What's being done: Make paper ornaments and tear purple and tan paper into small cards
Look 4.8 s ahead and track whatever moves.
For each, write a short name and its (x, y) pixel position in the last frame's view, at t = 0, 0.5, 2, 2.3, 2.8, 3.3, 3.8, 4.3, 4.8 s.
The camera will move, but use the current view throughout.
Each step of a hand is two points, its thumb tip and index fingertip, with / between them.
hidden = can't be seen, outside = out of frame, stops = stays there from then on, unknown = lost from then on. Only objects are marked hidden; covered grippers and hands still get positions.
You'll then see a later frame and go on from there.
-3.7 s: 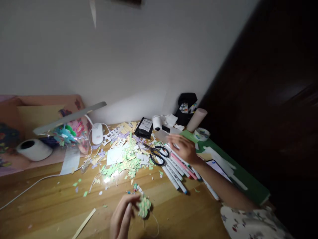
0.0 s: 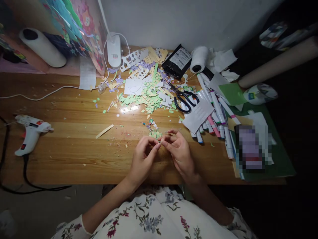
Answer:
left hand: (160, 144)/(160, 147) (163, 147)/(161, 149) (161, 147)/(160, 147) (162, 148)/(161, 148) (162, 149)/(161, 149) (161, 149)/(161, 150) (159, 148)/(159, 148) (159, 150)/(160, 150) (158, 152)/(162, 150)
right hand: (162, 142)/(169, 133) (163, 144)/(168, 136) (166, 144)/(167, 144) (162, 146)/(168, 144) (162, 147)/(169, 145) (163, 147)/(169, 145) (162, 147)/(163, 148) (162, 146)/(162, 148) (161, 144)/(161, 146)

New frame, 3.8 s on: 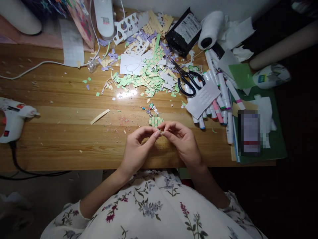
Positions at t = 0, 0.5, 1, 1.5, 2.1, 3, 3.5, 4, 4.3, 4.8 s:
left hand: (160, 133)/(160, 134) (160, 135)/(161, 135) (159, 137)/(164, 135) (160, 132)/(161, 134) (159, 134)/(162, 134) (156, 151)/(166, 139) (153, 118)/(147, 120) stops
right hand: (163, 132)/(165, 133) (164, 131)/(164, 133) (163, 129)/(163, 131) (161, 130)/(162, 130) (161, 135)/(164, 132) (166, 139)/(168, 142) (165, 128)/(165, 129) (160, 124)/(160, 125) (160, 124)/(161, 126) (158, 124)/(162, 128)

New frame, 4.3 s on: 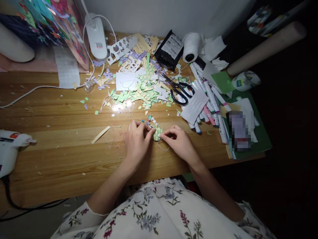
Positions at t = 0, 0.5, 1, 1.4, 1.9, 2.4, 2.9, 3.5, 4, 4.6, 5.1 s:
green woven paper ornament with string loop: (158, 134) (158, 133) (158, 133) (159, 133) (159, 132) (159, 132) (157, 130) (163, 129) hidden hidden (148, 133)
left hand: (154, 129)/(150, 131) (153, 130)/(150, 131) (152, 129)/(149, 131) (155, 128)/(152, 130) (155, 127)/(152, 131) (154, 127)/(151, 130) (152, 123)/(149, 128) (147, 119)/(149, 123) (146, 140)/(142, 116) (135, 151)/(91, 104) (160, 137)/(168, 126)
right hand: (161, 135)/(162, 136) (159, 135)/(163, 138) (159, 134)/(163, 135) (160, 135)/(163, 138) (161, 134)/(161, 137) (166, 131)/(162, 138) (173, 149)/(170, 153) (195, 131)/(170, 126) unknown

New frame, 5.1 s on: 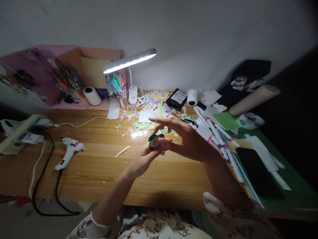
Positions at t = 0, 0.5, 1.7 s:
green woven paper ornament with string loop: (156, 141) (162, 142) (163, 149)
left hand: (163, 148)/(170, 144) (164, 148)/(177, 150) (162, 156)/(166, 150)
right hand: (161, 139)/(150, 120) (164, 141)/(159, 119) (170, 129)/(168, 121)

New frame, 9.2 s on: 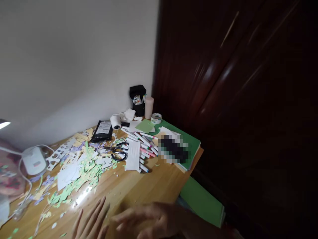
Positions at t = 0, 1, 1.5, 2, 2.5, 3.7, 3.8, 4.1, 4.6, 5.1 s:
right hand: (132, 223)/(128, 219) (206, 157)/(202, 156) (203, 159)/(200, 156) (204, 159)/(201, 155) (200, 156)/(197, 153) (197, 143)/(193, 145) (196, 150)/(194, 151) (191, 159)/(188, 160) (188, 159)/(189, 165) (189, 162)/(189, 163)

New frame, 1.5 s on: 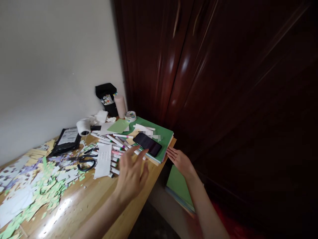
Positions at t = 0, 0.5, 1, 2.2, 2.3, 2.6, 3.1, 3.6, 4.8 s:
left hand: (147, 160)/(146, 149) (151, 148)/(146, 137) (163, 154)/(163, 149) (164, 156)/(162, 151) (164, 155)/(161, 152) (163, 156)/(160, 153) (161, 158)/(161, 154) (162, 158)/(163, 155) (158, 155)/(158, 154)
right hand: (173, 150)/(170, 147) (173, 150)/(171, 147) (170, 148)/(168, 146) (169, 136)/(166, 138) (168, 143)/(167, 144) (165, 152)/(163, 154) (161, 153)/(162, 158) (161, 156)/(162, 157) (166, 156)/(169, 159)

